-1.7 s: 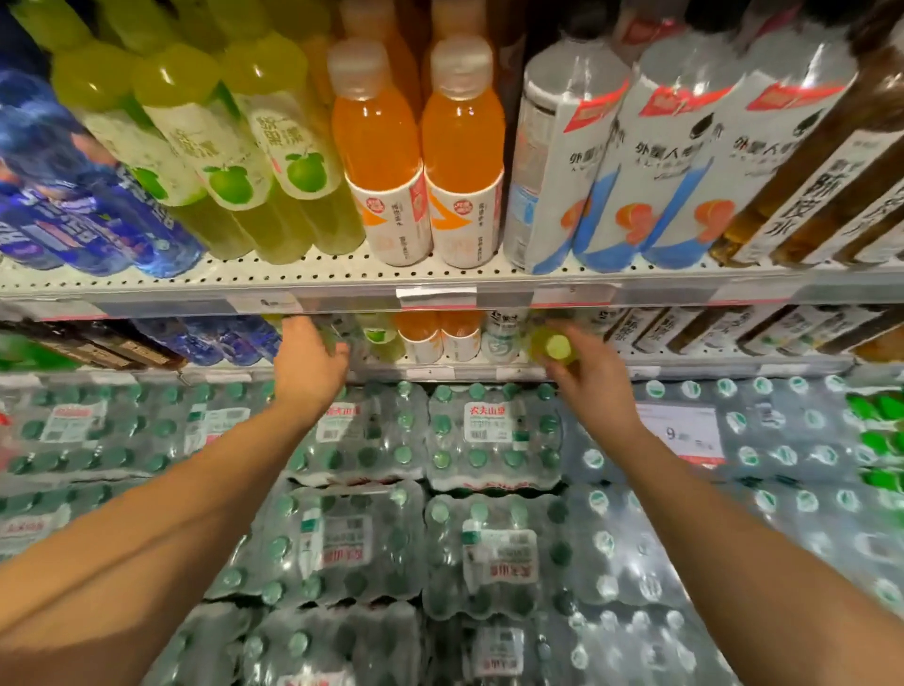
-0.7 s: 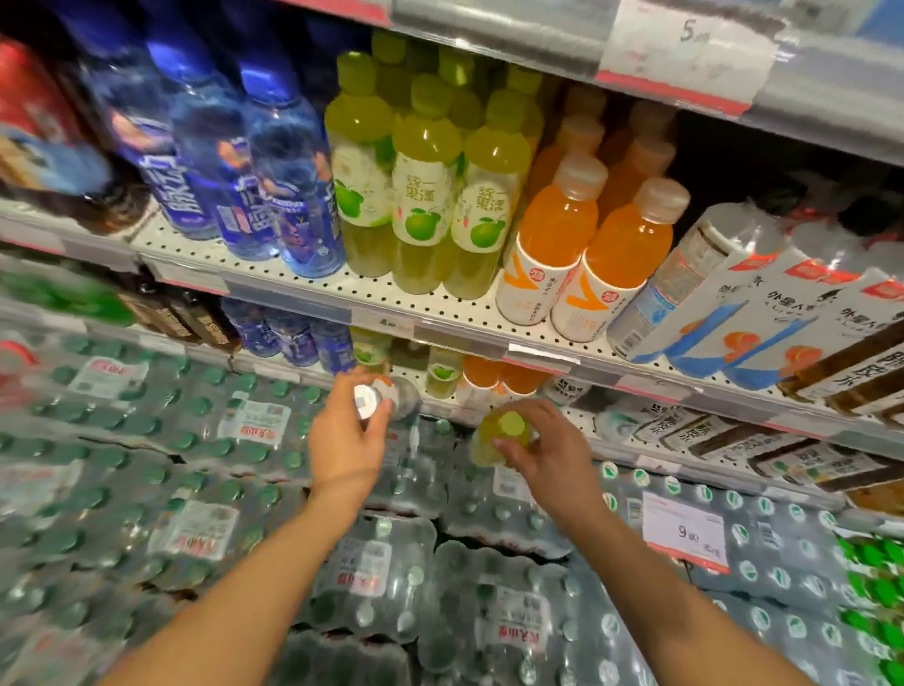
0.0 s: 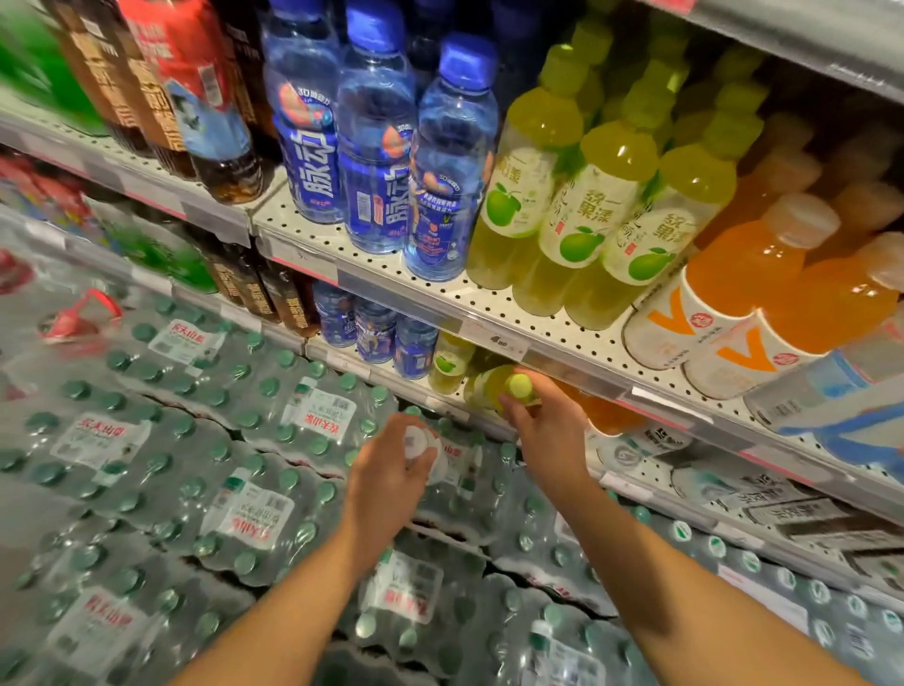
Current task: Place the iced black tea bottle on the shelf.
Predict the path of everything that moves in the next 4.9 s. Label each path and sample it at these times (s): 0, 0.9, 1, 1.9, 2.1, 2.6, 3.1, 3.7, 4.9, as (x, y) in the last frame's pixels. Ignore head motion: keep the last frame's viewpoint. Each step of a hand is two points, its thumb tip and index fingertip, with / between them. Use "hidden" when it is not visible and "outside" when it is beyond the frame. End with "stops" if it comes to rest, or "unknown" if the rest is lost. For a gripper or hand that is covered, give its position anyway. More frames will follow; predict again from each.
green plum juice bottle: (497, 388) (505, 400) (505, 401) (524, 393) stops
clear white-capped drink bottle: (424, 453) (443, 448) (443, 446) (516, 490) (575, 522) (693, 533) (700, 473) (681, 460) (684, 460)
left hand: (432, 450)/(424, 427) (449, 448)/(444, 434) (453, 446)/(446, 434) (549, 498)/(538, 483) (626, 526)/(613, 515) (699, 517)/(705, 443) (626, 477)/(652, 383) (624, 483)/(659, 384) outside
right hand: (502, 396)/(507, 378) (493, 362)/(495, 372) (494, 370)/(498, 380) (544, 546)/(554, 500) (561, 559)/(591, 499) (693, 555)/(727, 529) (691, 489)/(724, 483) (690, 467)/(699, 479) outside

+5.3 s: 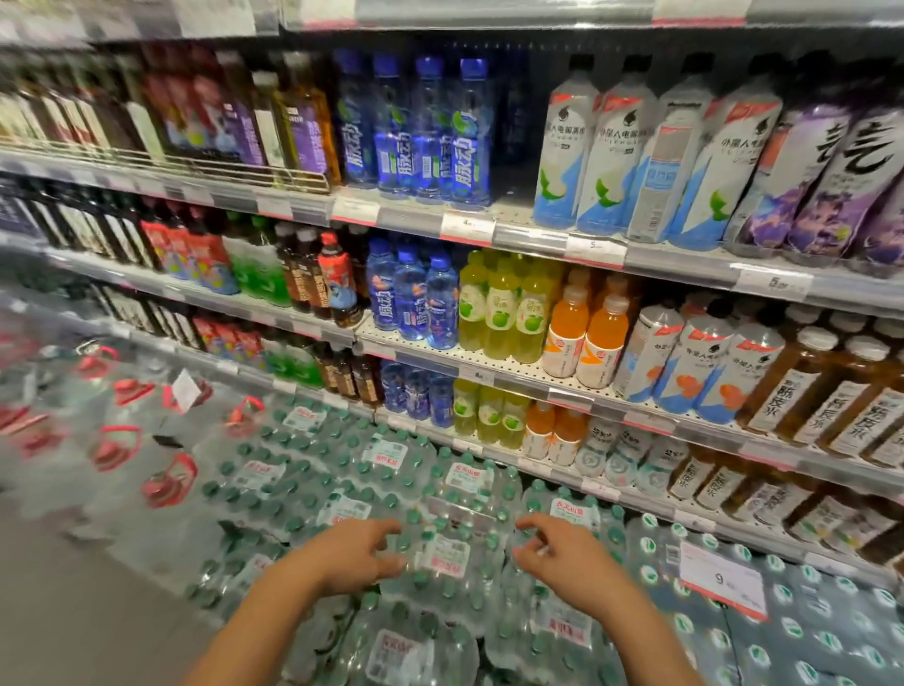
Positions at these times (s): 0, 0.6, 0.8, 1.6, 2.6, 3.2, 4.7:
left hand: (409, 560)/(406, 522) (349, 336)/(357, 295) (383, 277)/(383, 219) (379, 265)/(383, 207) (266, 135)/(294, 107) (204, 104)/(199, 45) (201, 66)/outside
right hand: (511, 545)/(511, 521) (383, 427)/(397, 409) (385, 373)/(410, 343) (463, 275)/(489, 219) (454, 96)/(471, 53) (304, 58)/(312, 13) outside

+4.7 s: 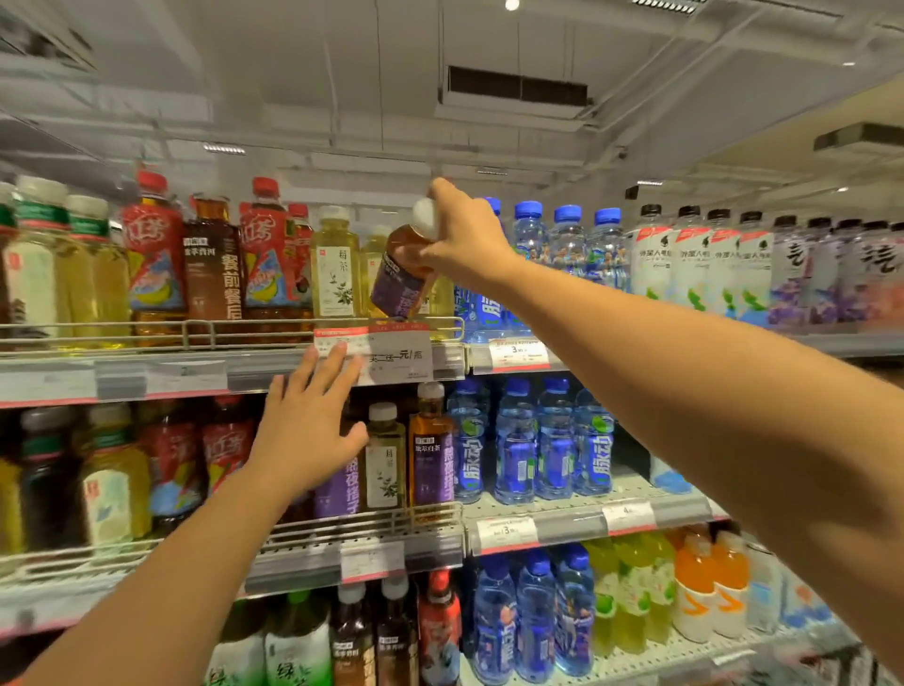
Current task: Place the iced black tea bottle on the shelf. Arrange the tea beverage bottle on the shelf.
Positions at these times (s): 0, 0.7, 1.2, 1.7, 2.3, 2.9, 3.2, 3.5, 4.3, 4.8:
purple-label tea bottle: (404, 269) (499, 507) (473, 524) (480, 559) (495, 614) (447, 544) (388, 470) (371, 473) (369, 458) (368, 459)
pale yellow tea bottle with white label: (383, 461) (383, 461) (383, 461) (386, 471) (382, 480) (293, 573) (289, 608) stops
left hand: (365, 420)/(357, 351) outside/(300, 682) (368, 507)/(366, 450) (402, 425)/(382, 417) (408, 455)/(386, 436) (326, 532)/(310, 520) (313, 557)/(303, 528) (313, 561)/(298, 513) stops
right hand: (398, 253)/(432, 220) (496, 463)/(527, 441) (472, 477)/(497, 458) (486, 518)/(512, 500) (499, 570)/(517, 546) (452, 507)/(470, 484) (401, 443)/(418, 412) (380, 459)/(390, 419) (365, 423)/(383, 391) (376, 412)/(375, 379)

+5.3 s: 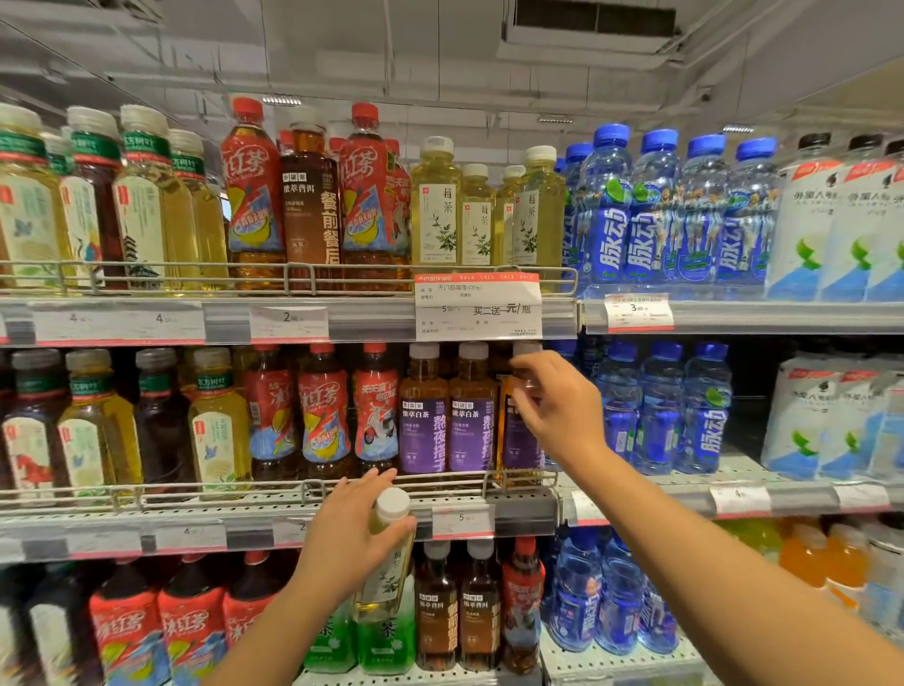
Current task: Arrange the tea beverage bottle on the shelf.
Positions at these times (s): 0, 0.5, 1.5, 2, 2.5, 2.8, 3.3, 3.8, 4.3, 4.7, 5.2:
pale yellow tea bottle with white label: (384, 562) (386, 561) (437, 532) (531, 353) (509, 185) (489, 207) stops
left hand: (418, 515)/(396, 463) (416, 515)/(396, 469) (466, 473)/(448, 457) (466, 302)/(466, 305) (443, 353)/(444, 313) (443, 351)/(446, 314) (445, 344)/(446, 327) (445, 334)/(443, 326) (445, 332)/(441, 322) (446, 336)/(442, 327) (474, 168)/(485, 157)
right hand: (515, 381)/(515, 362) (510, 427)/(541, 408) (478, 490)/(483, 468) (512, 351)/(535, 306) (484, 185)/(514, 161) (471, 200)/(509, 158) (500, 215)/(521, 157) (527, 181)/(554, 151) (539, 187)/(540, 156) (543, 187)/(531, 153) (544, 191)/(533, 151)

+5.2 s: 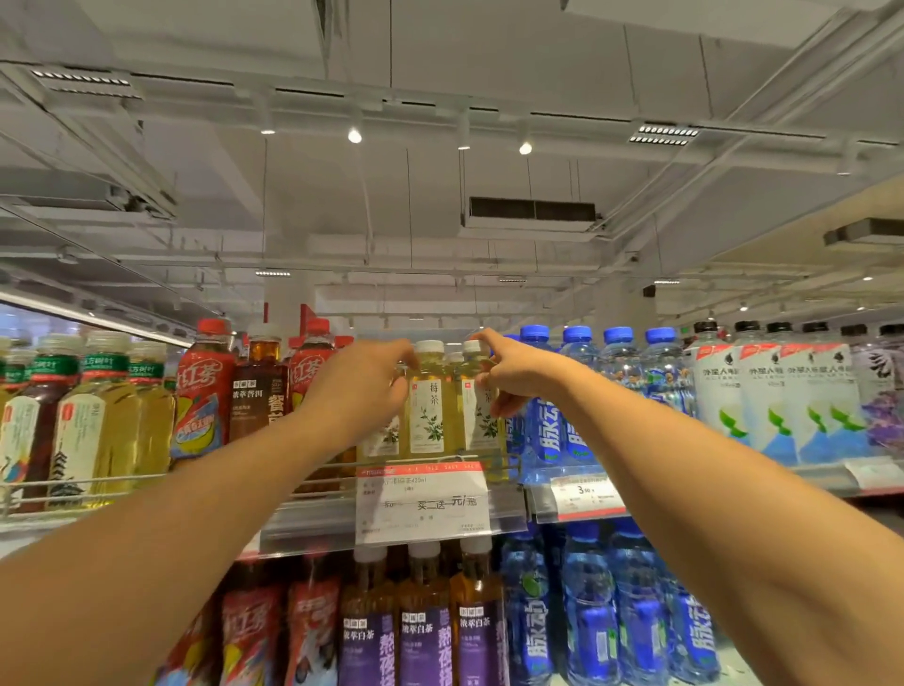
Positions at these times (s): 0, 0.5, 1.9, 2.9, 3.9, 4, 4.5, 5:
left hand: (409, 375)/(420, 363) (439, 351)/(432, 342) (397, 346)/(400, 345) (448, 354)/(427, 349) outside outside outside outside
right hand: (480, 381)/(469, 346) (479, 376)/(470, 345) (482, 370)/(467, 347) (457, 376)/(486, 348) outside outside outside outside

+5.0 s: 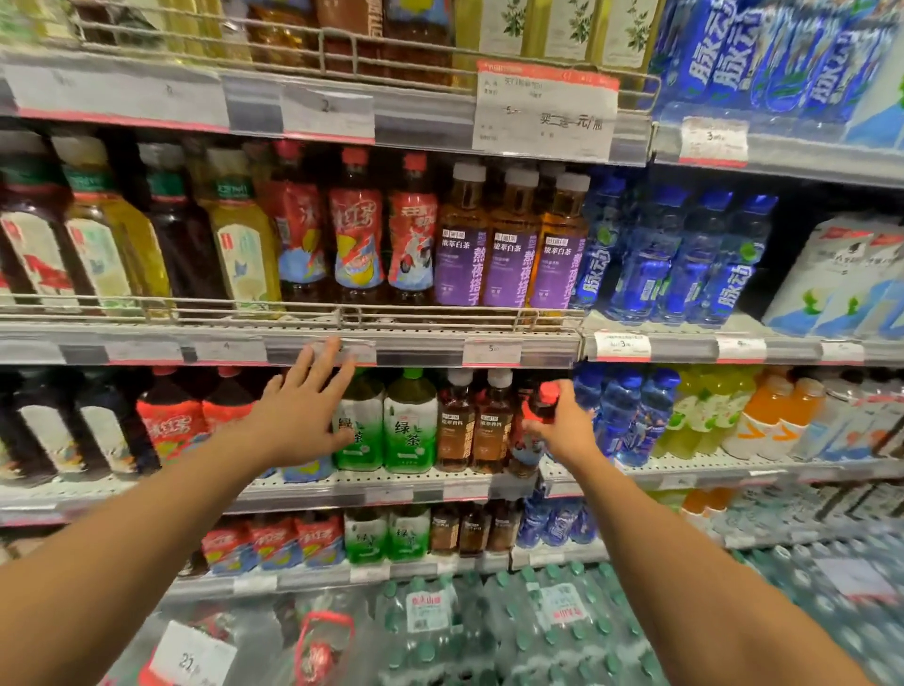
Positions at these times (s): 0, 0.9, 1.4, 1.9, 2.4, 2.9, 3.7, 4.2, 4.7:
red-label iced black tea bottle: (534, 427) (480, 294) (530, 175) (596, 190) (515, 116) outside outside outside outside
brown-label dark tea bottle: (350, 28) (350, 28) (355, 32) (367, 22) outside (333, 228) (349, 246) (349, 249) (333, 256)
left hand: (358, 432)/(351, 354) (341, 103)/(348, 55) outside outside outside (278, 62)/(259, 8) (283, 130)/(263, 80) (287, 133)/(265, 83) (272, 110)/(258, 61)
right hand: (528, 424)/(546, 400) (473, 256)/(495, 225) (514, 125)/(557, 75) (573, 143)/(601, 75) (499, 47)/outside outside outside outside outside

